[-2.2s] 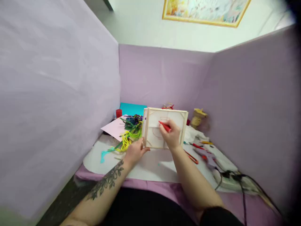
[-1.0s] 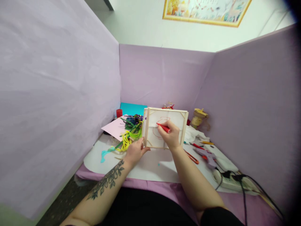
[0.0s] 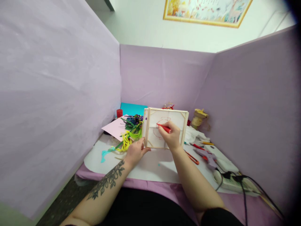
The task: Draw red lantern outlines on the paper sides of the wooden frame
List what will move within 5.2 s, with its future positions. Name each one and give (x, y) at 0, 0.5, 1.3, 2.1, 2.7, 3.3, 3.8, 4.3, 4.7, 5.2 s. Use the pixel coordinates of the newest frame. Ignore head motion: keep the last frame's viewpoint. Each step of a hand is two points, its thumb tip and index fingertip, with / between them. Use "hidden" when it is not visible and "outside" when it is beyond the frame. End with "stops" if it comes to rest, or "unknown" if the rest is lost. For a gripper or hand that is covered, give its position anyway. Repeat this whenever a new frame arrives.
red marker pen: (165, 128) (163, 129) (164, 130) (163, 132) (161, 133) (200, 128) (181, 143) stops
right hand: (160, 127)/(162, 130) (159, 128)/(161, 131) (159, 128)/(162, 131) (157, 130)/(161, 133) (157, 132)/(159, 134) (200, 125)/(197, 122) (175, 141)/(177, 141) (175, 140)/(175, 140) stops

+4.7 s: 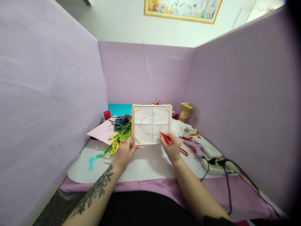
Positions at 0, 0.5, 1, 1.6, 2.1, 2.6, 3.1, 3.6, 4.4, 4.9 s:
red marker pen: (166, 138) (166, 138) (164, 139) (162, 139) (171, 136) (168, 133) (167, 134) (166, 135) (169, 131) (168, 130)
right hand: (162, 136)/(162, 136) (162, 136)/(162, 136) (160, 137)/(160, 138) (158, 137)/(159, 139) (166, 134)/(167, 135) (164, 132)/(164, 132) (162, 133)/(163, 133) (161, 134)/(162, 136) (165, 130)/(165, 130) (164, 130)/(164, 130)

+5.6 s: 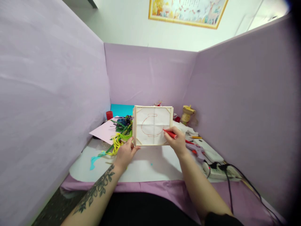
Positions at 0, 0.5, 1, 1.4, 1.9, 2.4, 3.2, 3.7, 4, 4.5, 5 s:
red marker pen: (170, 134) (173, 133) (173, 129) (172, 129) (176, 128) (171, 122) (171, 123) (171, 123) (172, 124) (173, 122) (170, 120)
right hand: (166, 133)/(166, 134) (168, 133)/(169, 134) (168, 129)/(169, 129) (167, 129)/(168, 130) (170, 128)/(172, 128) (167, 124)/(167, 123) (167, 125)/(167, 124) (168, 126)/(167, 125) (168, 126)/(168, 126) (168, 124)/(168, 124) (165, 122)/(165, 122)

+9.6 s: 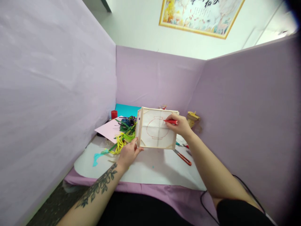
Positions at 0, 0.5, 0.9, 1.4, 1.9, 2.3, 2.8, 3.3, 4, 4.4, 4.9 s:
red marker pen: (171, 121) (172, 121) (172, 120) (171, 121) (171, 120) (171, 121) (172, 120) (171, 120) (186, 118) (189, 132) (182, 142)
right hand: (168, 123)/(167, 123) (168, 123)/(168, 123) (168, 123)/(168, 122) (168, 123)/(167, 122) (167, 122)/(167, 122) (168, 122)/(167, 122) (167, 122)/(167, 121) (167, 122)/(166, 122) (177, 119)/(179, 118) (182, 129)/(183, 128) (177, 138)/(177, 137)

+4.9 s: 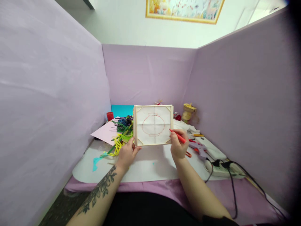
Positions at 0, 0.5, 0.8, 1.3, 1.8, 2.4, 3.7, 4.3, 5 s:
red marker pen: (178, 136) (158, 142) (157, 142) (157, 142) (156, 142) (157, 143) (160, 143) (163, 143) (167, 145)
right hand: (173, 133)/(173, 132) (153, 141)/(154, 140) (152, 141)/(154, 141) (153, 140)/(153, 140) (152, 141)/(153, 142) (153, 142)/(154, 143) (156, 141)/(157, 143) (158, 141)/(160, 143) (161, 142)/(160, 142)

